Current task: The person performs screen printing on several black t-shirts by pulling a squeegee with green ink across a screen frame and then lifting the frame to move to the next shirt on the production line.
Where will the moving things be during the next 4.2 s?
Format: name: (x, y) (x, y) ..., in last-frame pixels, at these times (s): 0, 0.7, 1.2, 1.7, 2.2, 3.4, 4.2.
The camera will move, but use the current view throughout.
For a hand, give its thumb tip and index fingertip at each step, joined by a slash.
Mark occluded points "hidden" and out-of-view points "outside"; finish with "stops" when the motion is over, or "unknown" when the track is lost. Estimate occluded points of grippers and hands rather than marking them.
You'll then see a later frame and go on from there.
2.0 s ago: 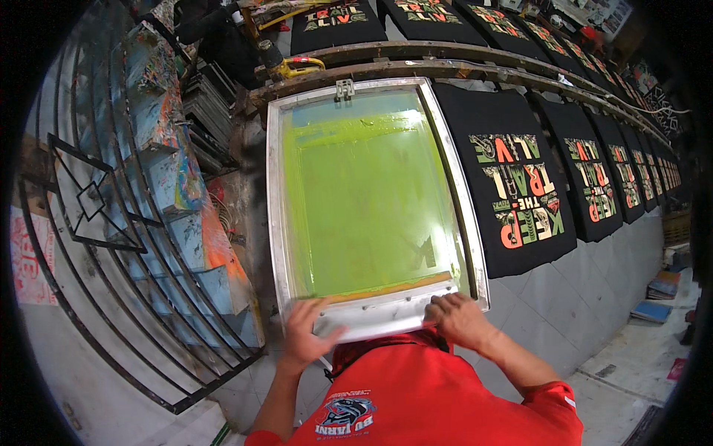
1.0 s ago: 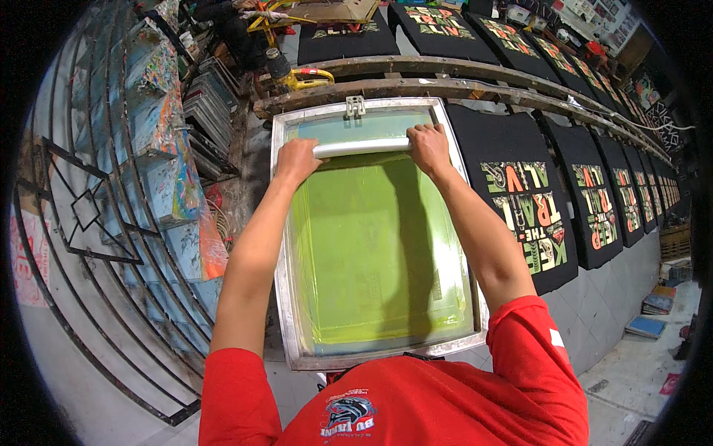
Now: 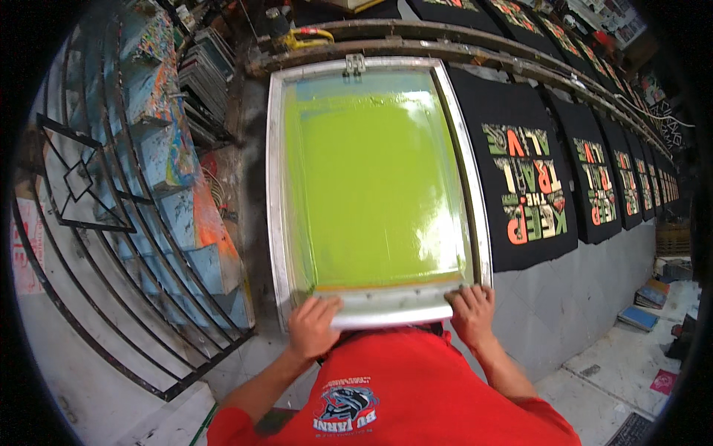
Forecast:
aluminium squeegee: (390, 306) (377, 169) (366, 102) (386, 271) (390, 307) (367, 98) (392, 317)
left hand: (334, 319)/(339, 303) (318, 182)/(329, 169) (326, 112)/(318, 98) (332, 281)/(337, 266) (333, 320)/(341, 304) (323, 115)/(314, 102) (336, 333)/(346, 317)
right hand: (452, 301)/(449, 295) (430, 169)/(428, 164) (416, 105)/(417, 96) (447, 268)/(445, 262) (454, 300)/(449, 295) (419, 109)/(423, 93) (448, 321)/(447, 308)

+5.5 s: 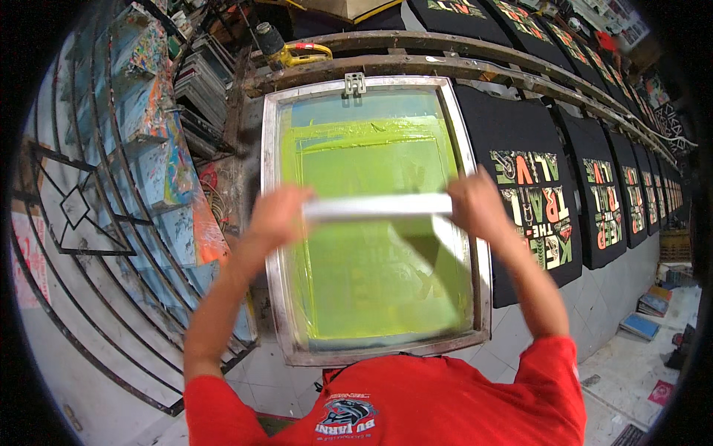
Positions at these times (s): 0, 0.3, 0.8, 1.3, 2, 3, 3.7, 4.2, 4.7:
aluminium squeegee: (377, 207) (386, 337) (384, 345) (389, 339) stops
screen printing frame with green mesh: (372, 214) (372, 214) (372, 214) (376, 216) (373, 207) (369, 193) stops
left hand: (321, 221)/(314, 203) (333, 354)/(331, 343) (349, 368)/(335, 353) (281, 321)/(285, 329) (278, 305)/(282, 314) (270, 208)/(255, 203) (269, 210)/(259, 207) (268, 208)/(249, 198) (268, 207)/(257, 203)
right hand: (447, 210)/(449, 198) (445, 340)/(438, 328) (433, 357)/(433, 340) (489, 289)/(492, 288) (494, 273)/(493, 269) (476, 187)/(486, 179) (457, 194)/(476, 186) (459, 194)/(483, 184) (459, 193)/(477, 189)

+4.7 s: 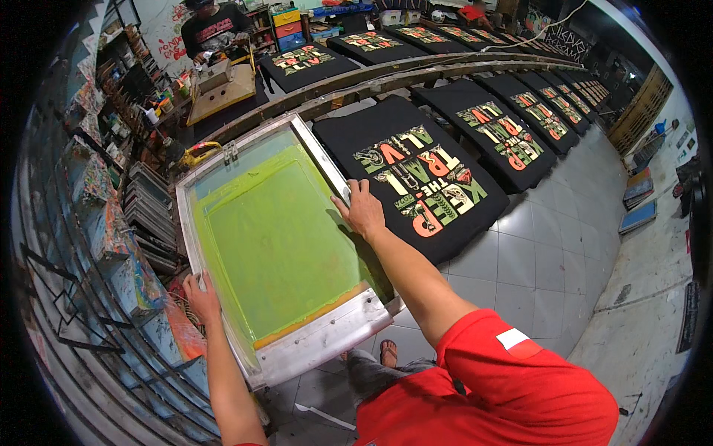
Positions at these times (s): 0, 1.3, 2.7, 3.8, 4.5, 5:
left hand: (203, 272)/(197, 274) (205, 274)/(196, 275) (205, 271)/(197, 275) (203, 271)/(171, 272) (202, 271)/(199, 288) (202, 270)/(199, 288)

